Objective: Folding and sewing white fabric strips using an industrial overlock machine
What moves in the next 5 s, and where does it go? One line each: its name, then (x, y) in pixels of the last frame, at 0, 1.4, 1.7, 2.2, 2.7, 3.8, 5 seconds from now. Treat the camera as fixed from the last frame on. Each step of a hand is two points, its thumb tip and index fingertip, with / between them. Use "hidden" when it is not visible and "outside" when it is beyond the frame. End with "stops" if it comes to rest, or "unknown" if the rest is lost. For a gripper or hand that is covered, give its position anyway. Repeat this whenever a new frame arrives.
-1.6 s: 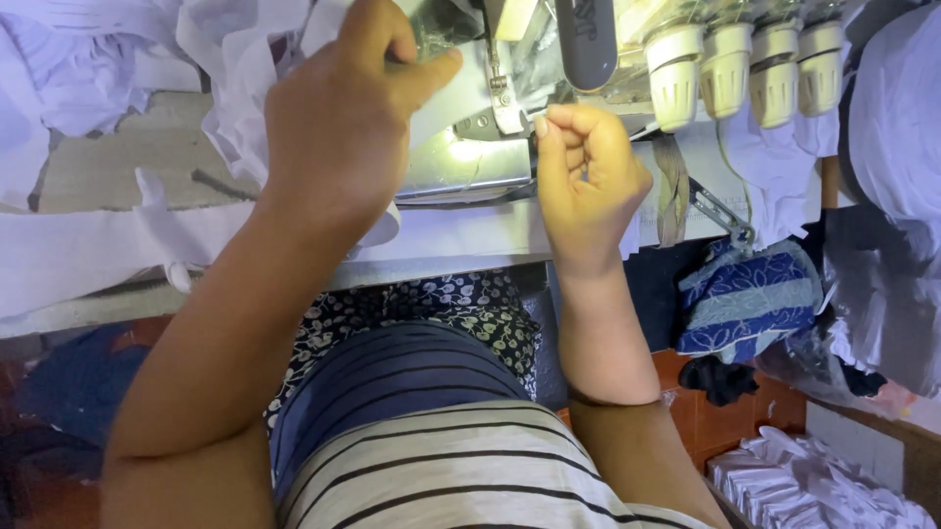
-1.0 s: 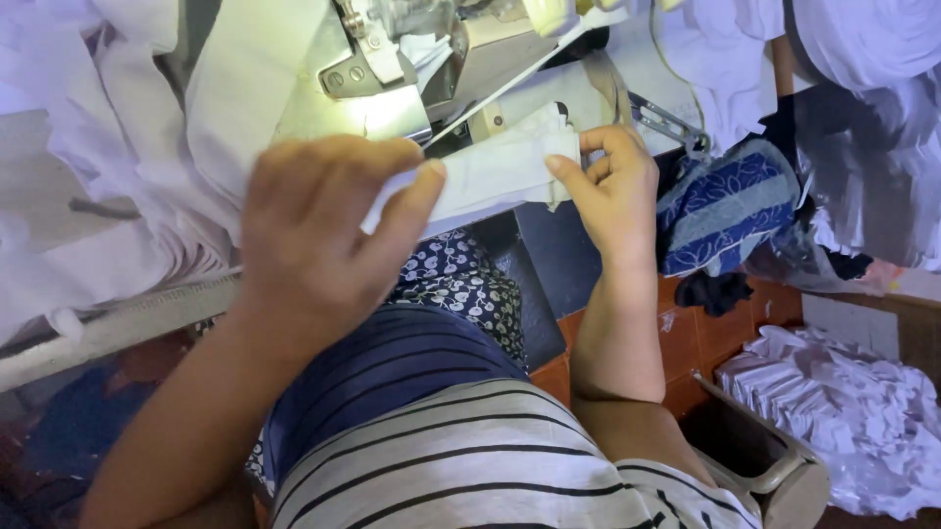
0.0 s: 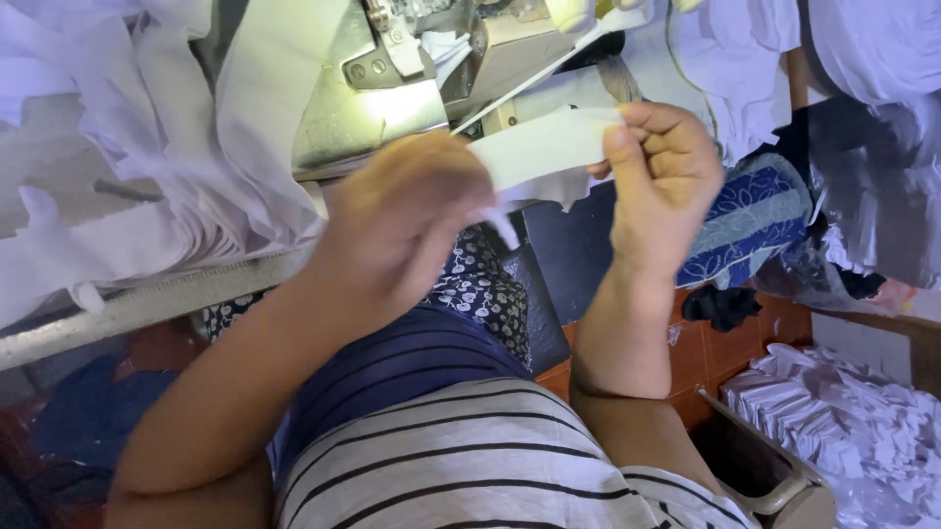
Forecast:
white fabric strip: (537, 150) (361, 180) (378, 116) (323, 57) (293, 69) stops
white fabric strip: hidden hidden hidden hidden (459, 181) (564, 165) (501, 177)
left hand: (477, 197)/(487, 190) (391, 178)/(371, 114) (331, 134)/(378, 117) (349, 46)/(301, 47) (270, 51)/(276, 2) (516, 171)/(532, 182) (498, 136)/(500, 102)
right hand: (610, 129)/(620, 115) (451, 116)/(476, 105) (449, 91)/(465, 83) (452, 45)/(460, 47) (615, 151)/(618, 151) (602, 165)/(618, 171) (570, 177)/(582, 168)

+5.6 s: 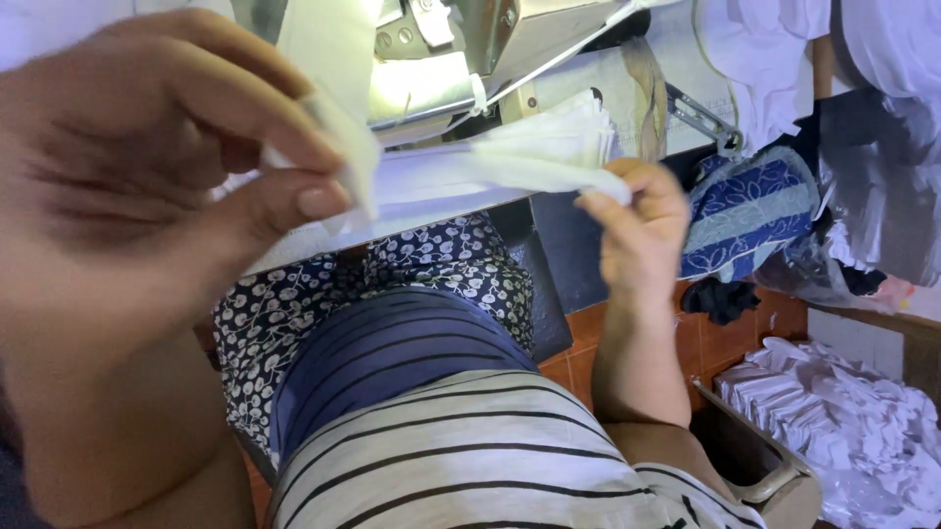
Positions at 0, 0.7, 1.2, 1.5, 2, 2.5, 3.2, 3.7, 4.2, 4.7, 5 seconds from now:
white fabric strip: (426, 169) (421, 177) (546, 147) (543, 151) (371, 338) (476, 199) (460, 166) (417, 184) (694, 239) (607, 207) (395, 200)
left hand: (368, 171)/(441, 196) (415, 188)/(456, 172) (501, 176)/(519, 163) (489, 172)/(512, 138) (418, 152)/(431, 122) (460, 199)/(472, 110) (411, 132)/outside (167, 110)/(219, 6) (686, 178)/(722, 215) (594, 173)/(642, 166) (282, 220)/(273, 159)
right hand: (590, 192)/(612, 189) (677, 135)/(685, 135) (686, 136)/(670, 136) (697, 132)/(709, 129) (498, 439)/(469, 440) (489, 217)/(507, 212) (648, 135)/(665, 144) (694, 118)/(707, 134) (645, 171)/(665, 151) (629, 181)/(652, 158) (649, 148)/(681, 139)

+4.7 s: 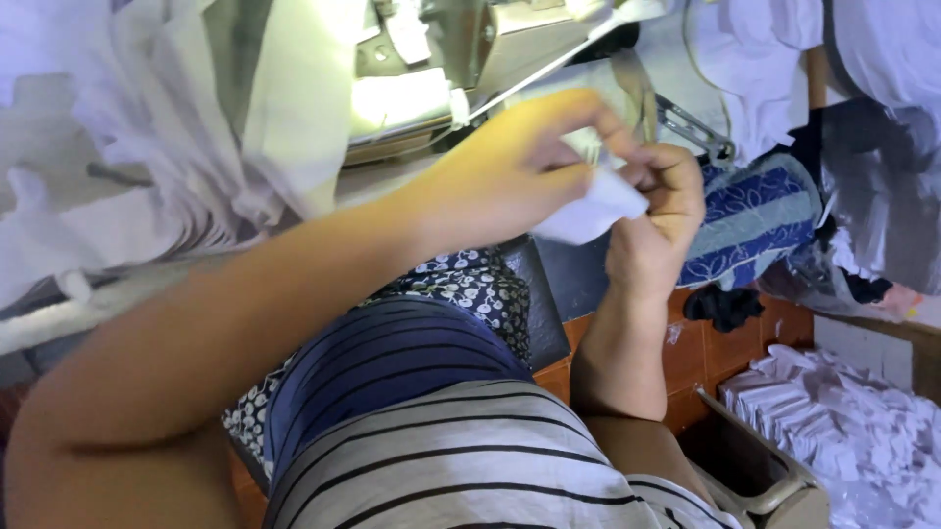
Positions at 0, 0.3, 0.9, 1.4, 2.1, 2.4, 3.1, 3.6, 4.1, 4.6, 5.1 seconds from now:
white fabric strip: (588, 209) (365, 201) (561, 152) (506, 184) (531, 202) (516, 183) (497, 168) (389, 107) (335, 51) (299, 118) (225, 41)
left hand: (574, 175)/(623, 167) (243, 220)/(236, 159) (504, 178)/(545, 173) (500, 172)/(522, 174) (534, 189)/(513, 200) (527, 180)/(510, 171) (486, 191)/(475, 136) (305, 96)/(356, 105) (316, 36)/(322, 12) (327, 94)/(292, 37) (327, 221)/(282, 186)
right hand: (614, 183)/(637, 159) (635, 150)/(665, 140) (640, 164)/(667, 118) (591, 162)/(602, 149) (557, 191)/(541, 188) (528, 212)/(539, 170) (531, 145)/(557, 112) (450, 72)/(460, 65) (451, 28)/(461, 24) (643, 110)/(649, 115) (569, 161)/(589, 163)

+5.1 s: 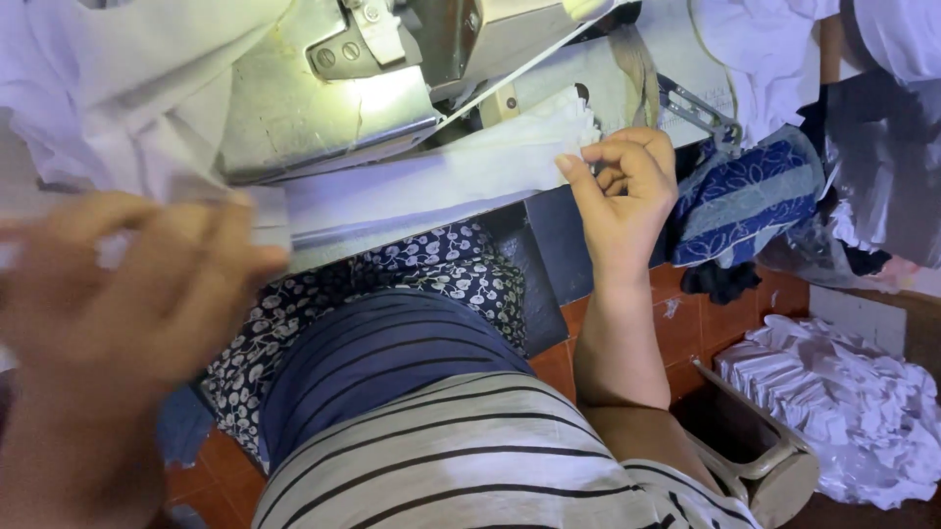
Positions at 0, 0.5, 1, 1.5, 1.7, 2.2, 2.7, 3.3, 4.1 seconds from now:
white fabric strip: (456, 176) (586, 204) (321, 192) (331, 183) (366, 241) (342, 253) (336, 251) (351, 111) (246, 40)
left hand: (299, 246)/(247, 208) (568, 208)/(604, 147) (318, 193)/(378, 211) (301, 172)/(320, 181) (333, 173)/(305, 107) (395, 201)/(392, 108) (407, 231)/(392, 91) (296, 94)/(338, 80) outside
right hand: (562, 156)/(584, 159) (612, 188)/(666, 158) (565, 153)/(591, 154) (581, 178)/(578, 174) (451, 336)/(430, 350) (407, 235)/(421, 225) (422, 180)/(427, 166) (434, 67)/(424, 57) (602, 113)/(607, 114)

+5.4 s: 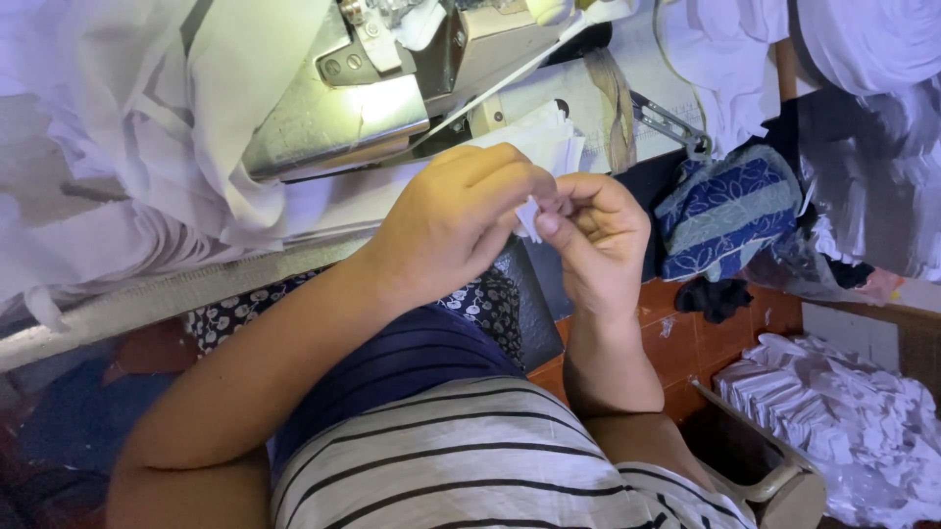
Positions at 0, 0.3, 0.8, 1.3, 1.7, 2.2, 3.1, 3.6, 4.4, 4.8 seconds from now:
white fabric strip: (529, 217) (514, 229) (450, 216) (348, 310) (398, 210) (384, 145) (324, 36) (292, 68) stops
white fabric strip: hidden hidden hidden hidden hidden hidden hidden (489, 167) (533, 191) (402, 203)
left hand: (532, 191)/(546, 199) (485, 197)/(516, 212) (391, 238)/(382, 223) (358, 183)/(329, 122) (372, 214)/(345, 126) (346, 144)/(347, 123) outside/(272, 2) (460, 195)/(461, 211) (532, 186)/(555, 161) (397, 192)/(356, 127)
right hand: (538, 212)/(548, 190) (521, 216)/(516, 213) (514, 179)/(524, 157) (417, 372)/(390, 362) (410, 210)/(435, 209) (416, 121)/(451, 103) (439, 46)/(448, 57) (573, 164)/(584, 167) (598, 163)/(604, 155) (583, 161)/(584, 169)

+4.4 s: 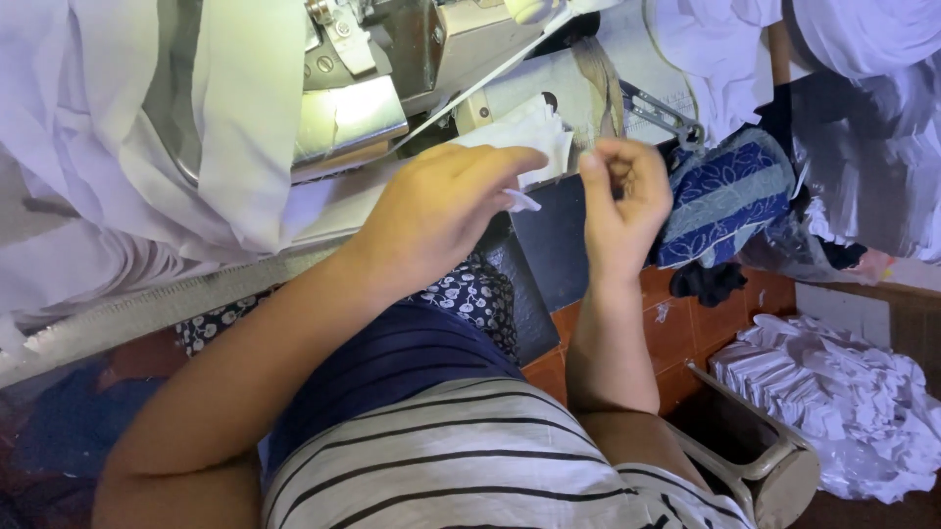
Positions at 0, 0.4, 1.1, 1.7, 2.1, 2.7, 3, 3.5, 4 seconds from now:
white fabric strip: (515, 198) (377, 216) (379, 234) (379, 227) (369, 227) (336, 113) (298, 62) (242, 81) (242, 81)
white fabric strip: hidden hidden hidden hidden hidden hidden hidden (402, 192) (515, 184)
left hand: (515, 192)/(538, 166) (365, 213)/(316, 146) (351, 171)/(298, 132) (362, 215)/(373, 163) (378, 238)/(363, 135) (257, 123)/(310, 100) (265, 44)/(257, 24) (137, 86)/(158, 42) (481, 213)/(508, 187)
right hand: (584, 162)/(590, 153) (569, 161)/(570, 170) (438, 350)/(412, 371) (404, 234)/(406, 221) (402, 185)/(419, 170) (398, 65)/(418, 58) (391, 32)/(407, 41) (572, 142)/(580, 141) (559, 174)/(577, 168)

